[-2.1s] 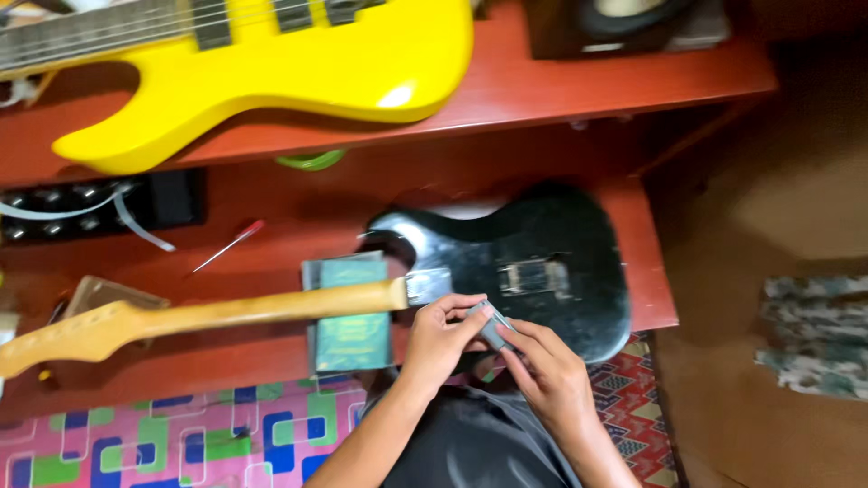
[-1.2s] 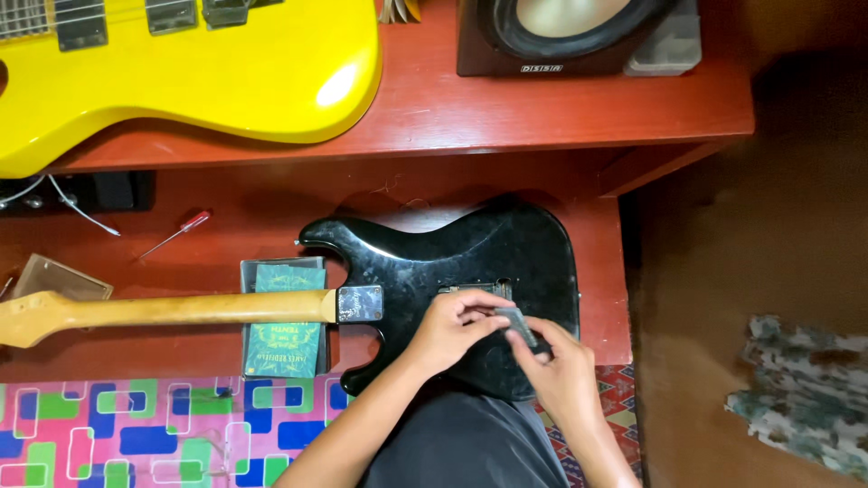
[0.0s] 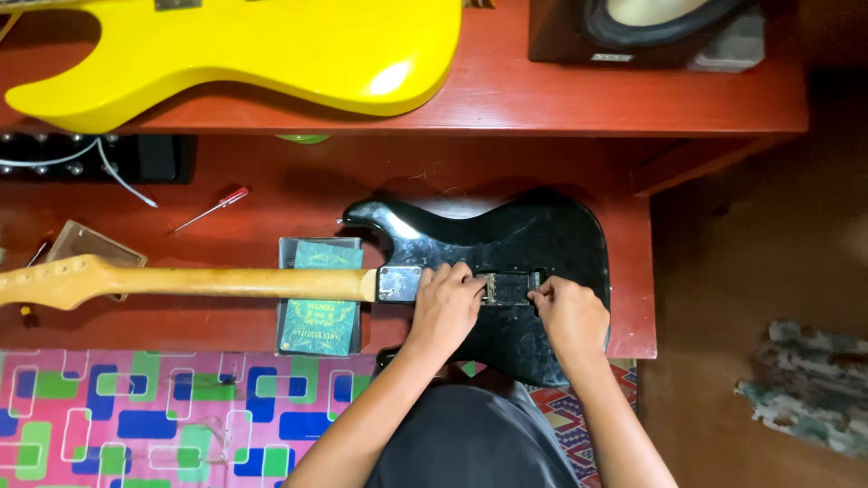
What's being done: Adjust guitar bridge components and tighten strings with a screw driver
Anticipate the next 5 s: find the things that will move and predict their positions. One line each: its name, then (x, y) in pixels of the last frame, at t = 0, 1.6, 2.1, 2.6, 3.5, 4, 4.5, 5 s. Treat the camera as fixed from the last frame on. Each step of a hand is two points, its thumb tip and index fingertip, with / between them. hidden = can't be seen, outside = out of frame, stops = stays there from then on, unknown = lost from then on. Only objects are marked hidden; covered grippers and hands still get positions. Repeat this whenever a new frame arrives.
left hand: (482, 290)/(483, 285) outside outside outside outside outside outside outside

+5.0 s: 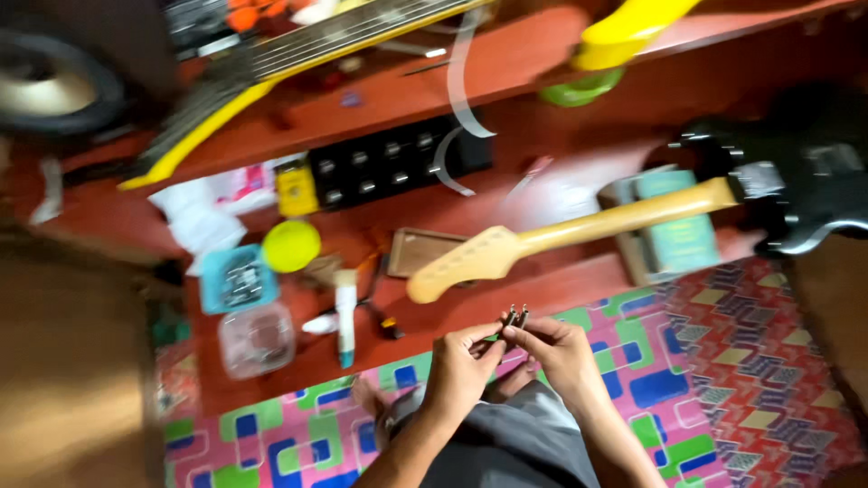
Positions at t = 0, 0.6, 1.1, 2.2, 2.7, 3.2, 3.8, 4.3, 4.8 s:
metal tremolo spring: hidden hidden outside outside outside (850, 158) (850, 160) (844, 162) (837, 169)
metal tremolo spring: (514, 320) (731, 220) (840, 150) outside (852, 158) (839, 158) (824, 165) (828, 164) (822, 169)
left hand: (506, 341)/(507, 320) (720, 233)/(735, 225) outside/(858, 159) outside outside/(860, 141) (843, 160)/(835, 149) (829, 166)/(822, 163) (837, 164)/(826, 162) (829, 167)/(813, 164)
right hand: (505, 334)/(501, 328) (745, 221)/(735, 205) outside outside outside outside/(858, 159) outside/(861, 159) (861, 160)/(848, 157) (858, 153)/(846, 151)

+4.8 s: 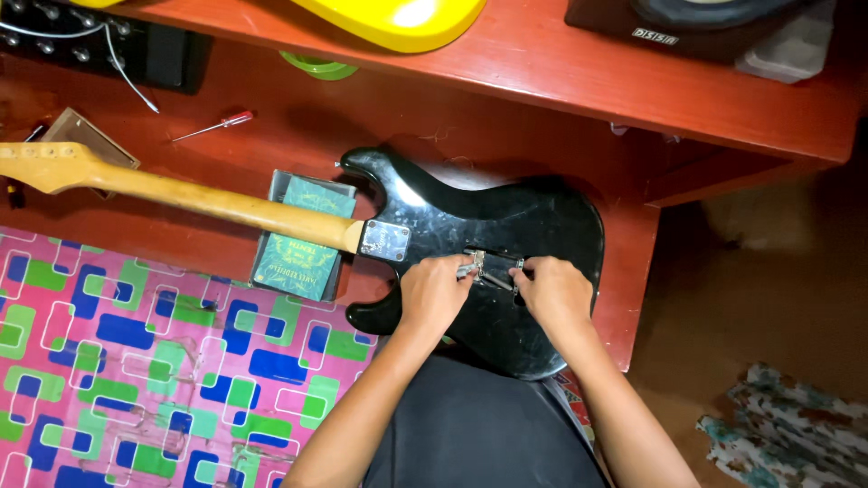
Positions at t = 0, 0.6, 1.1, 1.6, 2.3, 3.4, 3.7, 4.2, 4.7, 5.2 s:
metal tremolo spring: hidden hidden (517, 248) (593, 254) (559, 265) (531, 244) (521, 248) (545, 248) (506, 255) (495, 266)
metal tremolo spring: (467, 270) (454, 257) (484, 258) (513, 260) hidden (472, 243) (469, 245) (477, 250) (449, 255) hidden
left hand: (468, 271)/(469, 260) (463, 269)/(471, 261) (528, 249)/(535, 266) (518, 283)/(499, 275) (471, 216)/(458, 221) (509, 259)/(511, 246) (515, 252)/(518, 231) (518, 255)/(518, 243) (479, 254)/(486, 240) (481, 263)/(487, 259)
right hand: (517, 274)/(524, 268) (532, 266)/(533, 278) (521, 281)/(522, 273) (585, 278)/(589, 271) (564, 290)/(563, 274) (534, 238)/(536, 219) (521, 259)/(534, 216) (534, 254)/(539, 230) (516, 271)/(512, 257) (506, 274)/(500, 270)

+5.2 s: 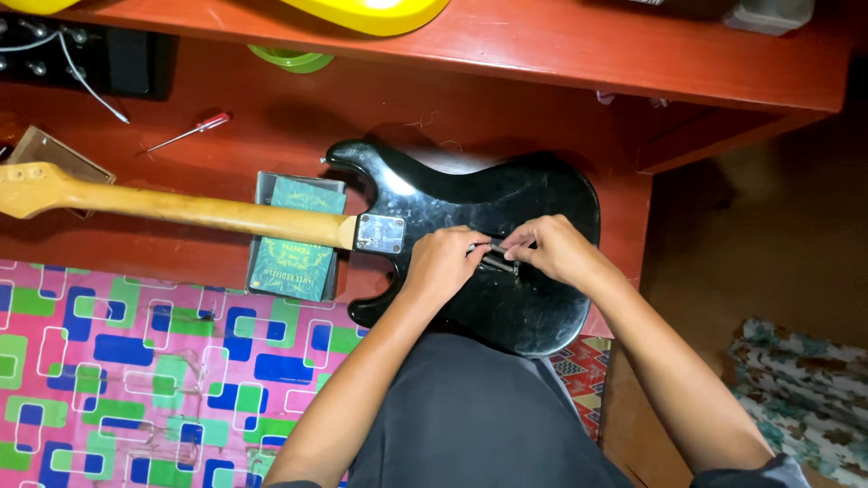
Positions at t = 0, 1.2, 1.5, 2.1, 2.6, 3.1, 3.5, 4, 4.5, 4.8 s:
left hand: (483, 248)/(489, 243) (529, 192)/(564, 189) (517, 196)/(538, 175) (507, 241)/(508, 226) (496, 244)/(493, 222) (504, 241)/(491, 213) (494, 237)/(497, 220) (488, 244)/(492, 239) stops
right hand: (510, 257)/(503, 253) (519, 245)/(513, 234) (511, 248)/(512, 220) (521, 243)/(515, 233) (513, 239)/(508, 225) (504, 233)/(504, 218) (513, 243)/(513, 237) stops

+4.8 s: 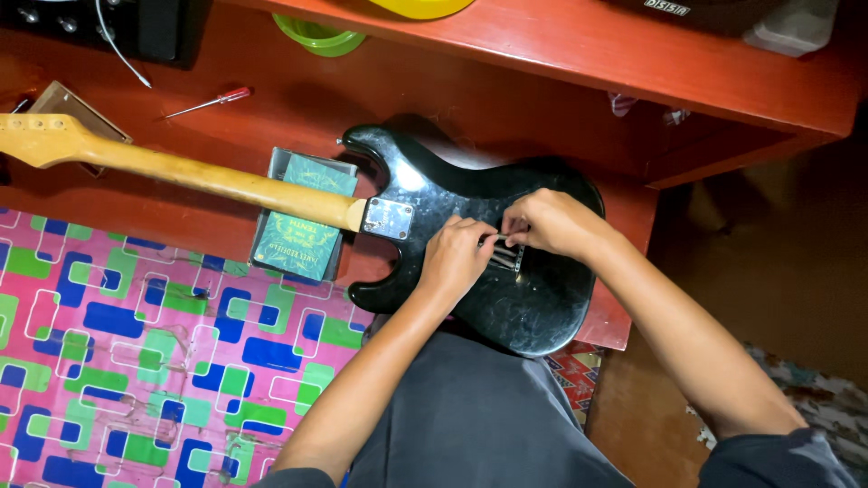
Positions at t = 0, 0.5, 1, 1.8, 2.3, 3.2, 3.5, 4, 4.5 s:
left hand: (490, 238)/(492, 235) (490, 238)/(492, 235) (498, 237)/(499, 235) (499, 236)/(500, 233) (495, 236)/(497, 237) (478, 242)/(481, 241) (501, 247)/(504, 243) (513, 256)/(512, 252) (516, 260)/(507, 265)
right hand: (511, 242)/(512, 233) (515, 252)/(518, 260) (522, 251)/(522, 256) (523, 249)/(524, 258) (523, 252)/(537, 255) (508, 246)/(507, 248) (544, 248)/(543, 240) (531, 252)/(531, 239) (529, 253)/(528, 241)

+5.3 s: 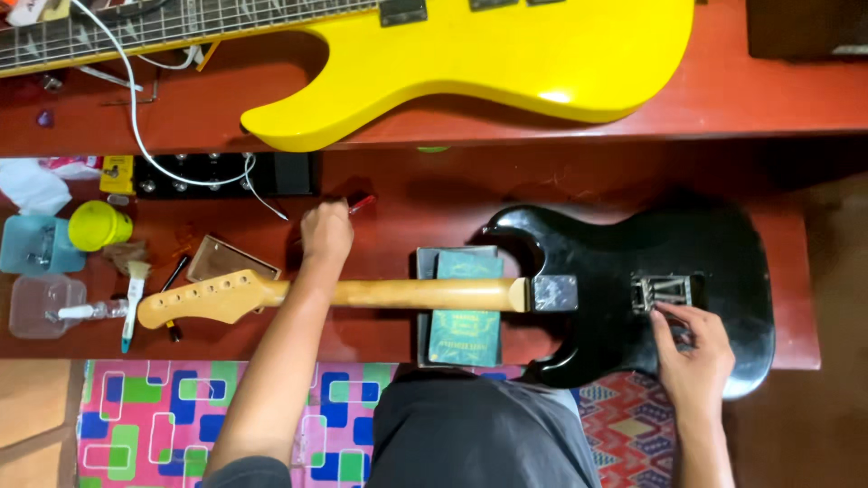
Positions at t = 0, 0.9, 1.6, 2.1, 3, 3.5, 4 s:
red-handled screwdriver: (353, 209) (759, 348) (710, 279) (707, 276) (708, 270) (701, 270) (714, 280)
left hand: (336, 220)/(343, 220) (717, 330)/(731, 320) (712, 321)/(692, 287) (687, 323)/(685, 291) (690, 308)/(683, 295) (689, 309)/(681, 290) (698, 309)/(685, 289)
right hand: (657, 315)/(660, 305) (797, 357)/(780, 371) (757, 279)/(732, 280) (757, 275)/(732, 277) (747, 266)/(740, 266) (744, 263)/(736, 269) (756, 269)/(741, 283)

